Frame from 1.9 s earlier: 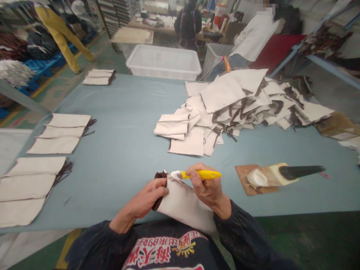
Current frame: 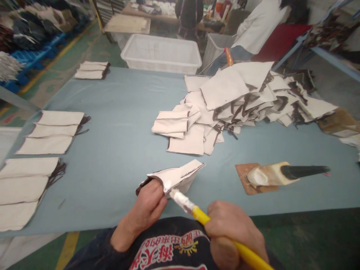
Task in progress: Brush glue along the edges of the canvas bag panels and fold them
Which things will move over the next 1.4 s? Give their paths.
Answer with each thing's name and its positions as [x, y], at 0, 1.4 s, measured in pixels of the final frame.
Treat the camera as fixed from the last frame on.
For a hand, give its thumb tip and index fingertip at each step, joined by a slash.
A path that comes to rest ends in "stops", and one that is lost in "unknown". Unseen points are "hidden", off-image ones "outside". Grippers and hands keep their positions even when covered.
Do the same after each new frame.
yellow-handled glue brush: [211, 225] [203, 222]
left hand: [164, 195]/[167, 202] [167, 202]/[172, 207]
right hand: [220, 243]/[200, 233] [201, 222]/[191, 224]

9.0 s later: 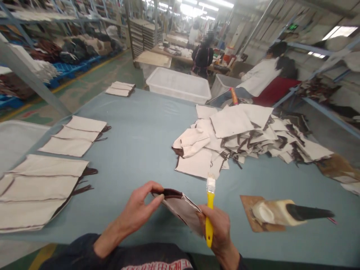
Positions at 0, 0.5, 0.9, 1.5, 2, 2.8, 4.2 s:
yellow-handled glue brush: [210, 211] [208, 220] [236, 240] [190, 260] [219, 260] [218, 240] [216, 215]
cream canvas bag panel with brown trim: [181, 208] [184, 228] [183, 224] [167, 203] [173, 193] [167, 192] [188, 233]
left hand: [161, 196]/[162, 196] [175, 222]/[178, 228] [170, 224]/[173, 235] [172, 221]/[173, 230] [169, 211]/[172, 221] [165, 211]/[169, 218] [181, 217]/[182, 217]
right hand: [199, 212]/[196, 211] [200, 226]/[195, 217] [250, 240]/[220, 228] [183, 269]/outside [217, 260]/[203, 264] [223, 230]/[210, 235] [211, 207]/[203, 216]

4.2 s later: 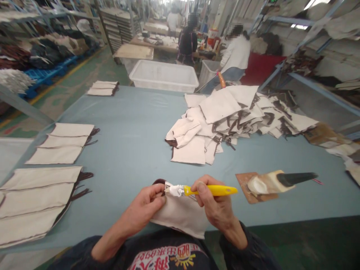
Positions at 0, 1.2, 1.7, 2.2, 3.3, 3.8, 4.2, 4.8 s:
yellow-handled glue brush: [201, 191] [196, 176] [176, 178] [187, 163] [188, 193] [183, 209] [188, 203] [176, 213]
cream canvas bag panel with brown trim: [179, 211] [174, 208] [160, 200] [165, 195] [165, 192] [163, 182] [161, 179] [164, 181]
left hand: [171, 199]/[173, 199] [166, 196]/[171, 191] [170, 193]/[171, 198] [163, 189]/[167, 187] [163, 201]/[164, 209] [160, 194]/[157, 207] [159, 194]/[158, 205] [161, 194]/[162, 204]
right hand: [196, 184]/[191, 194] [188, 171]/[182, 179] [170, 170]/[169, 182] [182, 158]/[177, 161] [185, 187]/[180, 194] [180, 202]/[174, 207] [185, 199]/[179, 204] [171, 207]/[164, 216]

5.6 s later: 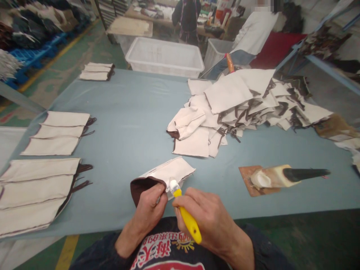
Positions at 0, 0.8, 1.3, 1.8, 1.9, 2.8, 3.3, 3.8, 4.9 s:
yellow-handled glue brush: [183, 207] [196, 203] [214, 183] [193, 174] [192, 173] [211, 171] [209, 173] [196, 162] [232, 177]
cream canvas bag panel with brown trim: [163, 178] [165, 177] [174, 192] [180, 195] [179, 195] [189, 192] [184, 188] [182, 185] [186, 184]
left hand: [163, 191]/[163, 203] [164, 189]/[165, 199] [170, 183]/[167, 184] [183, 196]/[183, 194] [181, 194]/[182, 190] [182, 183]/[183, 184] [180, 181]/[179, 185] [180, 181]/[176, 183] [179, 192]/[178, 190]
right hand: [178, 206]/[174, 209] [185, 205]/[180, 208] [214, 175]/[204, 183] [188, 168]/[183, 176] [189, 166]/[183, 174] [208, 169]/[201, 173] [203, 169]/[195, 173] [191, 162]/[185, 161] [242, 175]/[232, 178]

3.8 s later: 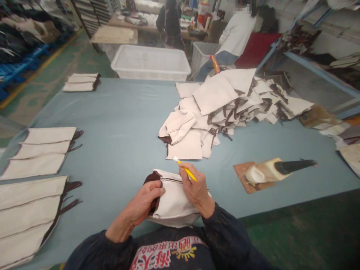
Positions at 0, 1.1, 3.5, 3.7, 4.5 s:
yellow-handled glue brush: [186, 170] [225, 179] [271, 187] [271, 186] [279, 196]
cream canvas bag panel with brown trim: [173, 197] [180, 192] hidden hidden [192, 189]
left hand: [171, 192]/[167, 194] [173, 202]/[172, 199] unknown
right hand: [180, 170]/[175, 169] [234, 176]/[225, 179] [271, 190]/[265, 185] [272, 189]/[265, 184] [286, 196]/[282, 195]

